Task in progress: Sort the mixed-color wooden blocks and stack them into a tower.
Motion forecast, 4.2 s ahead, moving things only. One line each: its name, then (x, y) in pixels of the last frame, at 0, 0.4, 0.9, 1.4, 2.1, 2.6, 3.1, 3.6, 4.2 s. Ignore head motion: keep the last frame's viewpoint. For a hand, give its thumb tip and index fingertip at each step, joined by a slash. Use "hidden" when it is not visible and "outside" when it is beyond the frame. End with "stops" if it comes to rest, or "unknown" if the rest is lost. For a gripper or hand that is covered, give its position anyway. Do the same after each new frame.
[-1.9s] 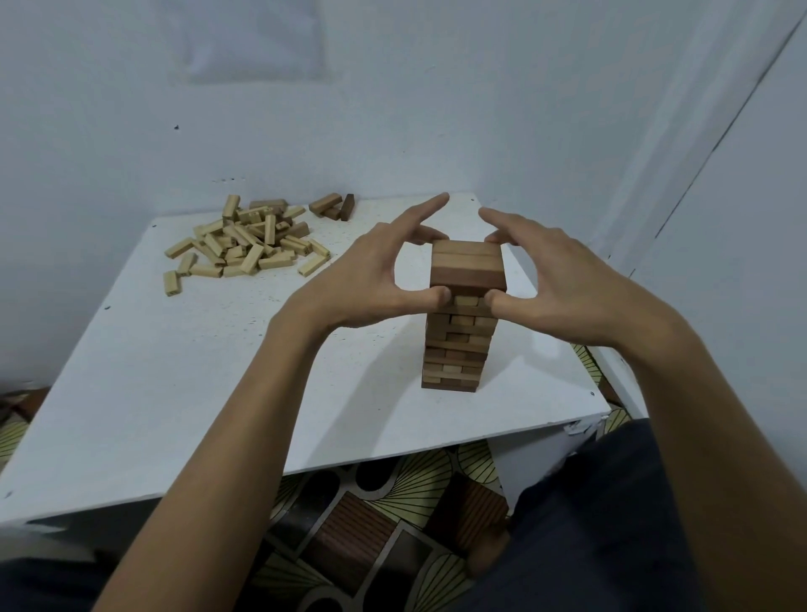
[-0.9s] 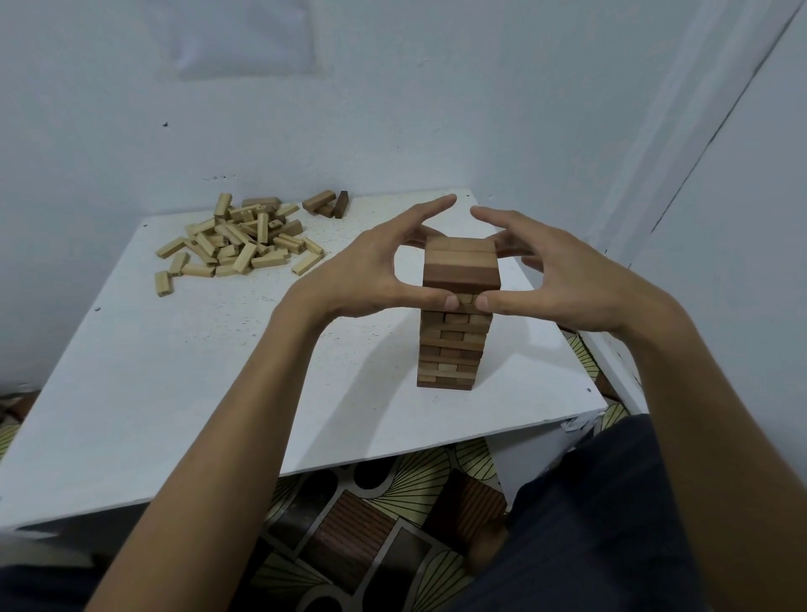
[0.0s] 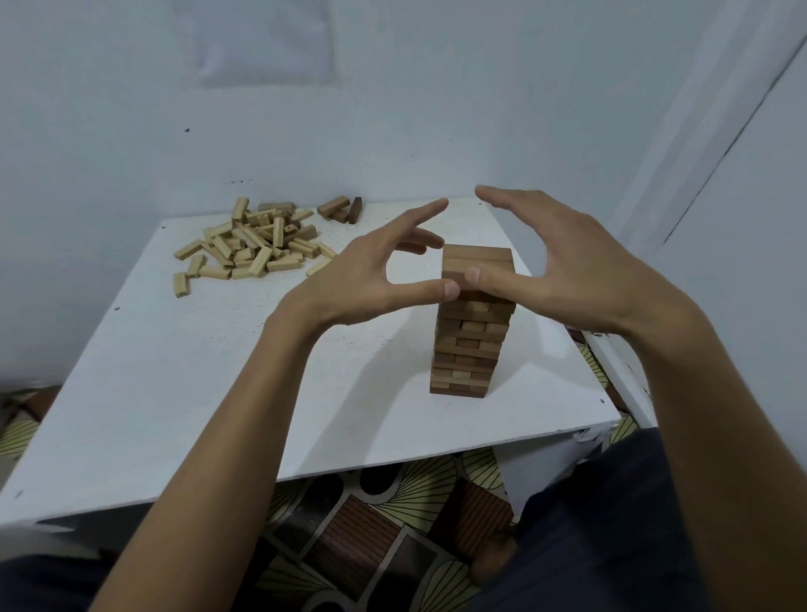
light tan wooden block: (305, 232) hidden hidden hidden (294, 199) (275, 301) (269, 337) (278, 344) (283, 359)
medium brown wooden block: (342, 213) (342, 213) (342, 213) (335, 212) (328, 259) (321, 302) (291, 358) (288, 357) (301, 357)
dark reddish-brown wooden block: (356, 209) (356, 209) (356, 209) (352, 202) (355, 231) (344, 288) (308, 334) (336, 336) (322, 351)
light brown wooden block: (333, 206) (333, 206) (333, 206) (333, 206) (324, 227) (322, 242) stops
left hand: (456, 284)/(447, 199) (322, 253)/(321, 211) (287, 239)/(294, 229) (304, 224)/(310, 230) (292, 216)/(301, 207) (279, 294)/(283, 292) (259, 339)/(269, 336) (276, 365)/(282, 344) (296, 382)/(295, 333)
right hand: (469, 267)/(475, 180) (349, 208)/(348, 152) (324, 213)/(320, 205) (333, 216)/(340, 212) (345, 235)/(357, 239) (337, 305)/(343, 298) (313, 359)/(305, 337) (330, 354)/(331, 331) (334, 360)/(323, 349)

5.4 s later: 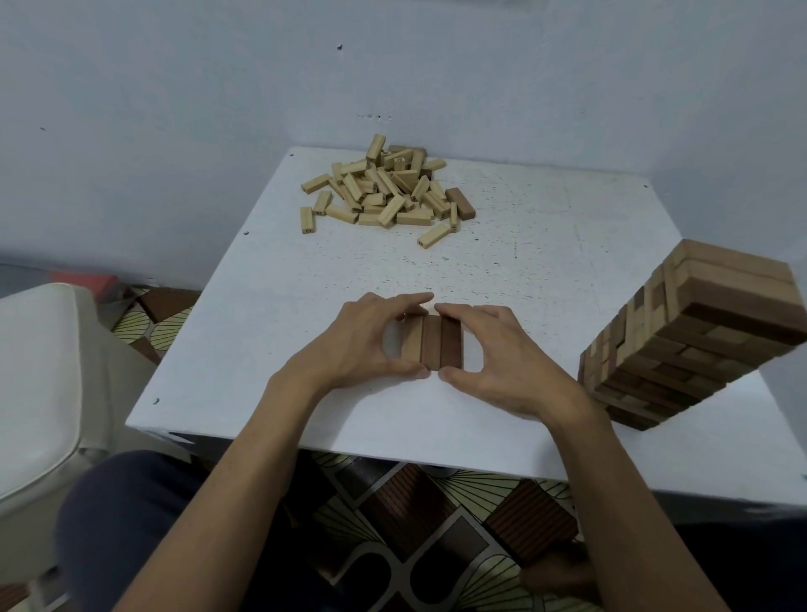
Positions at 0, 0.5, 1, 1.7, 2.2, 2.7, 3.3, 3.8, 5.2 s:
light tan wooden block: (411, 341) (411, 343) (405, 334) (675, 257) (738, 259) (715, 258) (710, 261) stops
medium brown wooden block: (431, 342) (430, 344) (430, 338) (733, 266) (786, 270) (761, 268) (755, 272) stops
dark reddish-brown wooden block: (451, 342) (451, 345) (454, 340) (795, 274) outside outside (804, 281) (797, 284) (797, 284)
left hand: (427, 366)/(431, 290) (428, 373)/(430, 283) (422, 376)/(431, 252) (731, 327)/(772, 140) (789, 311)/outside (758, 309)/(793, 170) (775, 328)/(794, 172) (757, 327)/(778, 174) (706, 215)/(669, 179)
right hand: (441, 366)/(437, 298) (432, 374)/(430, 302) (429, 376)/(427, 277) (768, 337)/(760, 159) outside (783, 320)/(791, 186) (777, 323)/(788, 181) (782, 339)/(774, 202) outside

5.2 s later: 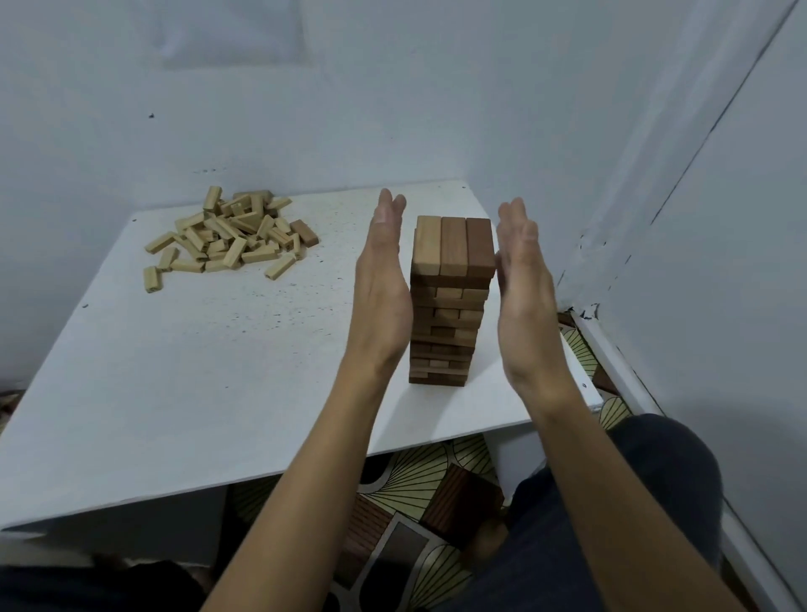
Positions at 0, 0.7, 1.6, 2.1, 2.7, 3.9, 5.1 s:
left hand: (384, 211)/(389, 187) (401, 218)/(412, 200) (396, 229)/(427, 221) (398, 236)/(435, 226) (404, 235)/(445, 239) (391, 274)/(425, 269) (412, 288)/(430, 273)
right hand: (526, 224)/(515, 197) (502, 238)/(487, 201) (497, 249)/(474, 227) (498, 255)/(476, 229) (497, 255)/(476, 228) (491, 292)/(470, 270) (486, 303)/(470, 278)

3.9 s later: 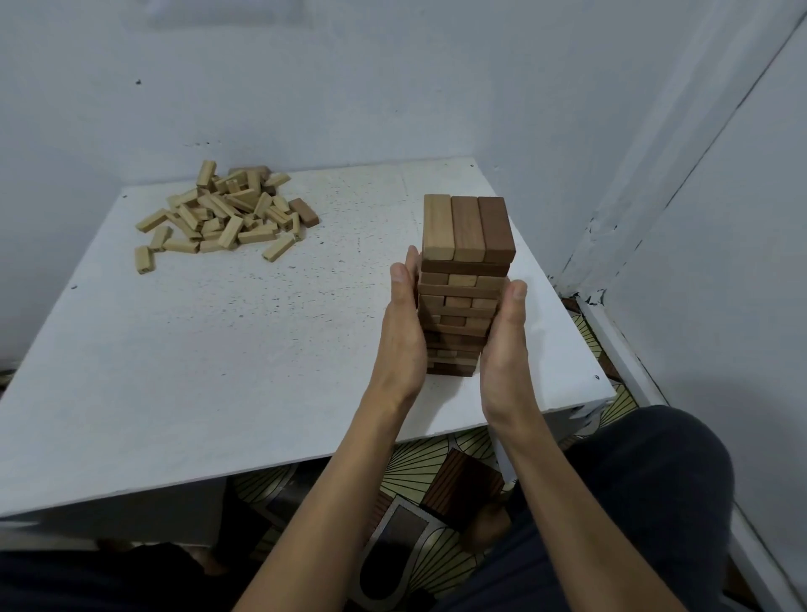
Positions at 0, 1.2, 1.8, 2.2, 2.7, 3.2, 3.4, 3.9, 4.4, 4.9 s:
left hand: (399, 259)/(433, 253) (422, 274)/(439, 257) (435, 352)/(422, 268) (440, 343)/(438, 273) (443, 339)/(438, 278) (444, 338)/(438, 280) (443, 338)/(439, 282) (444, 341)/(438, 282) (445, 351)/(439, 276) (395, 305)/(408, 292)
right hand: (508, 280)/(481, 255) (501, 292)/(481, 264) (465, 355)/(473, 280) (467, 351)/(460, 284) (468, 351)/(463, 292) (467, 348)/(463, 292) (466, 348)/(463, 293) (467, 350)/(461, 296) (458, 355)/(461, 282) (510, 318)/(491, 295)

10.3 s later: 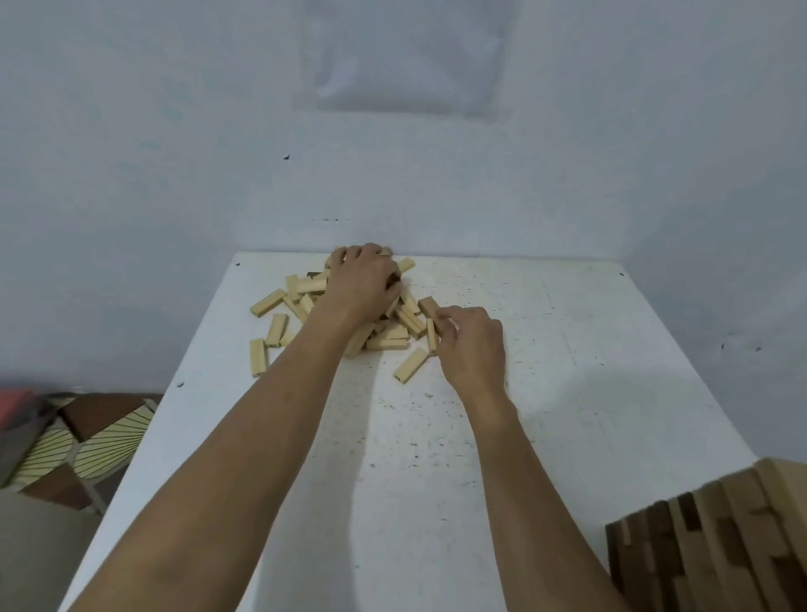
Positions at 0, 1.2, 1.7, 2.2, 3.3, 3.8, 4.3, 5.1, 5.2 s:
light brown wooden block: (432, 312) (439, 316) (450, 309) (412, 456) (414, 530) (424, 546) (417, 542) stops
dark brown wooden block: hidden (392, 287) (422, 276) (371, 451) (393, 519) (409, 521) stops
medium brown wooden block: hidden hidden (397, 273) (381, 423) (402, 490) (412, 499) stops
left hand: (396, 278)/(394, 274) (390, 293)/(395, 279) (423, 294)/(423, 266) (365, 433)/(371, 407) (401, 565)/(396, 482) (402, 583)/(358, 465) (403, 578)/(364, 468) (402, 579)/(382, 441) (400, 578)/(384, 440)
right hand: (449, 317)/(438, 311) (452, 328)/(445, 312) (470, 323)/(458, 305) (438, 459)/(419, 447) (422, 544)/(415, 471) (434, 562)/(464, 466) (440, 582)/(454, 464) (440, 564)/(435, 456) (439, 559)/(431, 459)

